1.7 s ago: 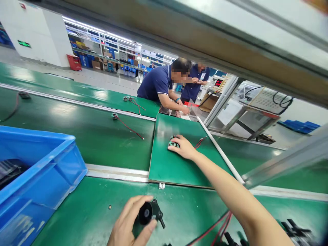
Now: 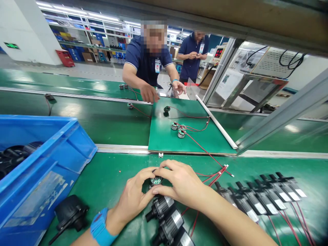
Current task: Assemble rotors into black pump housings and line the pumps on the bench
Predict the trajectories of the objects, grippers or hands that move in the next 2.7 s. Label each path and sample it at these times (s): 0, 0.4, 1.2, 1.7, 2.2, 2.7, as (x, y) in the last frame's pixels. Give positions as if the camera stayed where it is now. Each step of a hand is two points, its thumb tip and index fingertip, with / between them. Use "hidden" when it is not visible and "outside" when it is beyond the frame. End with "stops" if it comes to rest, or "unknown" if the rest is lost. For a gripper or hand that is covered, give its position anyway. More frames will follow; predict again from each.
black pump housing: (155, 182) (153, 177) (160, 190) stops
black pump housing: (71, 214) (71, 214) (120, 196) (148, 172) stops
rotor with red wires: (181, 133) (181, 133) (181, 133) (181, 135) (153, 166) (150, 167)
left hand: (156, 187)/(156, 177) (155, 183)/(162, 173) (116, 198)/(120, 188) (154, 174)/(153, 161) (154, 175)/(152, 160) (150, 175)/(145, 158)
right hand: (153, 192)/(154, 176) (157, 181)/(153, 172) (170, 174)/(167, 170) (185, 137)/(179, 132) (152, 174)/(148, 159) (147, 177)/(149, 162)

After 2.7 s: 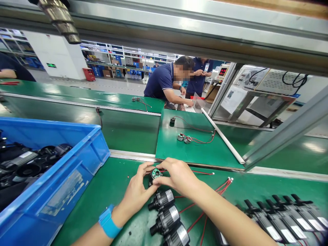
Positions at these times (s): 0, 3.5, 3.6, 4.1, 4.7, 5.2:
black pump housing: (167, 219) (167, 219) (167, 219) (167, 219) (167, 219) (141, 214)
black pump housing: (155, 178) (176, 181) (176, 181) (164, 180) (167, 198) (167, 198)
black pump housing: (177, 236) (177, 236) (177, 236) (153, 233) (130, 225) (125, 226)
left hand: (157, 182)/(153, 164) outside/(192, 208) (188, 234)/(174, 181) outside/(171, 228) (128, 228)/(123, 186) (138, 230)/(146, 195)
right hand: (154, 183)/(156, 168) (269, 226)/(264, 201) (249, 244)/(238, 216) (169, 184)/(161, 176) outside/(187, 216) outside/(176, 234)

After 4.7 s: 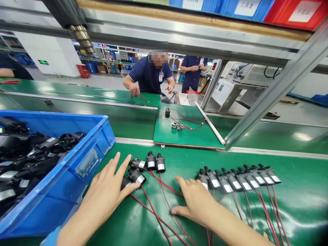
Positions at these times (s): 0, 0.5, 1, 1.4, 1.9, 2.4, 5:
black pump housing: (138, 164) (144, 170) (149, 180) (179, 176) (204, 169) (209, 165) hidden
black pump housing: (151, 161) (151, 161) (155, 177) (182, 173) (203, 167) (207, 166) hidden
black pump housing: (160, 163) (160, 163) hidden hidden hidden (231, 172) hidden
black pump housing: (137, 177) (134, 178) (138, 182) (169, 176) (195, 168) (199, 164) hidden
black pump housing: (125, 183) hidden hidden hidden (187, 168) (190, 162) hidden
left hand: (135, 181)/(130, 156) (142, 184)/(147, 163) (148, 187)/(147, 169) (176, 183)/(175, 164) (192, 171)/(191, 158) (194, 169)/(195, 148) unknown
right hand: (174, 209)/(177, 176) (168, 189)/(168, 183) (154, 192)/(157, 171) (185, 192)/(186, 168) (213, 181)/(215, 165) (222, 181)/(226, 162) unknown

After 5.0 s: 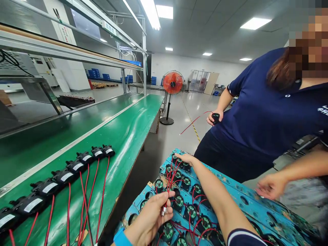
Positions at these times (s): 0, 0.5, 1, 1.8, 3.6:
left hand: (168, 193)/(173, 193) (171, 191)/(176, 190) (179, 192)/(181, 193) (191, 198)/(192, 201) outside/(154, 238)

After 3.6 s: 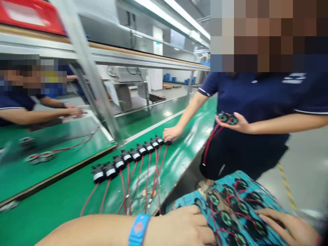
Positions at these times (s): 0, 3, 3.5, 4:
right hand: (250, 208)/(242, 205) (309, 236)/outside unknown

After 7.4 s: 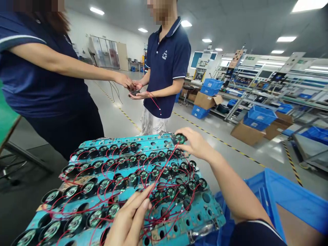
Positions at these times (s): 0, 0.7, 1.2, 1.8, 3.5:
black pump with red wire: (179, 139) (186, 151) (186, 146) (186, 146) hidden
left hand: (149, 204)/(153, 186) (186, 167)/(184, 172) (188, 161)/(185, 169) (175, 160)/(181, 160) unknown
right hand: (175, 146)/(174, 136) (185, 155)/(182, 149) (190, 159)/(193, 163) (190, 148)/(189, 147) (177, 151)/(174, 154)

